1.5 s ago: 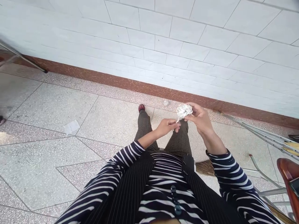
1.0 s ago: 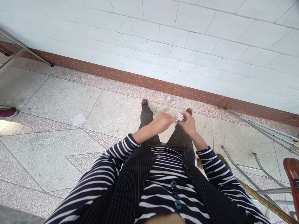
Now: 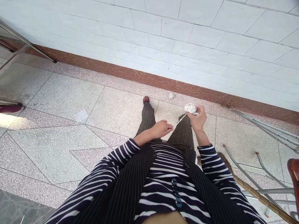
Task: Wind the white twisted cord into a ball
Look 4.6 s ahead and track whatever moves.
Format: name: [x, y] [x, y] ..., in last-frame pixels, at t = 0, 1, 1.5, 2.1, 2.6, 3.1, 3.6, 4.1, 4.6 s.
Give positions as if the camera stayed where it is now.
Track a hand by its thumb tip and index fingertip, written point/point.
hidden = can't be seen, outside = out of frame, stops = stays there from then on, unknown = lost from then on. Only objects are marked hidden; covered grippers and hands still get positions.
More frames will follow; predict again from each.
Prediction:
ball of white twisted cord: [190, 109] [186, 129] [221, 141] [280, 148] [294, 148] [191, 117] [188, 114] [179, 134] [183, 119]
left hand: [173, 130]/[170, 134] [171, 123]/[172, 123] [166, 113]/[167, 114] [163, 110]/[164, 111] [154, 105]/[160, 104] [184, 126]/[186, 128] [172, 137]/[170, 139] [169, 124]/[170, 127] [172, 134]/[168, 138]
right hand: [187, 112]/[193, 107] [185, 133]/[184, 122] [225, 138]/[212, 129] [293, 149]/[286, 130] outside [187, 122]/[191, 110] [186, 119]/[190, 112] [178, 139]/[179, 128] [182, 122]/[187, 116]

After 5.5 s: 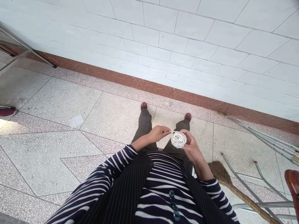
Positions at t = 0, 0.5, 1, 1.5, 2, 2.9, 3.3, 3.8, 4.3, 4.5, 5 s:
ball of white twisted cord: [178, 139] [186, 140] [181, 142] [188, 141] [188, 140] [257, 149] [189, 122] [224, 119] [282, 141] [247, 131] [192, 118]
left hand: [172, 133]/[171, 135] [166, 129]/[168, 129] [165, 113]/[169, 112] [160, 114]/[166, 113] [173, 131]/[173, 124] [155, 112]/[156, 114] [183, 128]/[185, 127] [166, 127]/[166, 132] [156, 119]/[157, 123] [156, 118]/[160, 115] [178, 119]/[178, 124]
right hand: [178, 145]/[180, 133] [185, 144]/[183, 133] [181, 149]/[176, 133] [188, 147]/[185, 131] [189, 146]/[185, 130] [245, 136]/[244, 131] [189, 128]/[190, 117] [228, 126]/[233, 114] [286, 147]/[281, 124] [249, 136]/[253, 118] [194, 123]/[194, 113]

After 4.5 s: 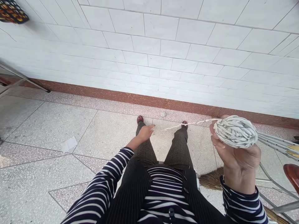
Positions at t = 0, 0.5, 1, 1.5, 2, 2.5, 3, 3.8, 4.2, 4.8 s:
ball of white twisted cord: [235, 131] [186, 126] [187, 130] [184, 132] [190, 132] [258, 124] [245, 116] [225, 119] [220, 118] [246, 111]
left hand: [153, 131]/[156, 127] [173, 129]/[174, 134] [168, 135]/[170, 138] [166, 150]/[164, 157] [167, 155]/[162, 162] [158, 141]/[155, 147] [155, 137]/[153, 142] [162, 143]/[160, 146] [155, 131]/[158, 135] [152, 124]/[154, 122]
right hand: [233, 136]/[233, 120] [188, 131]/[186, 121] [185, 138]/[184, 121] [182, 136]/[185, 127] [189, 136]/[193, 129] [247, 130]/[264, 117] [234, 127]/[249, 113] [220, 130]/[229, 113] [215, 124]/[224, 111] [239, 115]/[250, 107]

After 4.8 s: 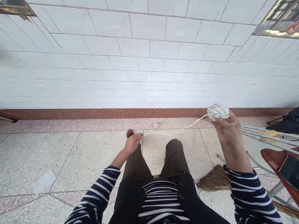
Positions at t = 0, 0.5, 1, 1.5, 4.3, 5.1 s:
ball of white twisted cord: [218, 112] [165, 124] [172, 128] [169, 153] [252, 121] [176, 123]
left hand: [141, 137]/[143, 135] [166, 131]/[167, 130] [161, 146]/[161, 148] [159, 143]/[159, 145] [146, 119]/[148, 123] [167, 148]/[168, 152]
right hand: [212, 117]/[219, 109] [163, 130]/[166, 119] [171, 134]/[173, 125] [170, 162]/[167, 148] unknown

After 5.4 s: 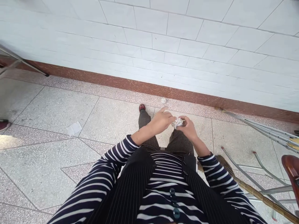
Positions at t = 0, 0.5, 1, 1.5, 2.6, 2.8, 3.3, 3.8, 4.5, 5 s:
ball of white twisted cord: [178, 123] [178, 131] [171, 138] [173, 135] [174, 138] [177, 136] [174, 136] [186, 119] [176, 130] [181, 138]
left hand: [173, 121]/[175, 122] [168, 136]/[167, 140] [166, 142]/[164, 143] [168, 142]/[167, 142] [167, 125]/[168, 127] [169, 129]/[169, 133] [168, 131]/[170, 131] [167, 133]/[170, 135] [165, 134]/[167, 133] [170, 133]/[170, 136]
right hand: [177, 126]/[179, 118] [178, 138]/[181, 128] [171, 141]/[172, 134] [173, 135]/[174, 133] [174, 144]/[173, 130] [176, 142]/[176, 129] [177, 141]/[176, 128] [184, 124]/[190, 115] [176, 133]/[175, 126] [183, 144]/[181, 126]

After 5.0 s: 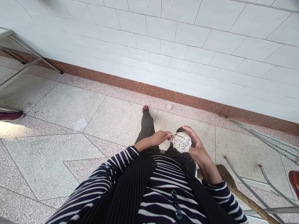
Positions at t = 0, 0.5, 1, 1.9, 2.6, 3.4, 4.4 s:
ball of white twisted cord: [182, 142] [205, 126] [242, 118] [243, 119] [186, 120] [201, 116] [249, 121]
left hand: [171, 136]/[172, 139] [167, 132]/[165, 137] [164, 118]/[166, 119] [153, 107]/[155, 107] [169, 128]/[167, 134] [170, 138]/[164, 143] [161, 126]/[162, 129]
right hand: [184, 147]/[183, 129] [207, 131]/[205, 118] [243, 124]/[247, 111] [245, 123]/[253, 107] [189, 126]/[191, 112] [195, 120]/[202, 113] [241, 125]/[270, 116]

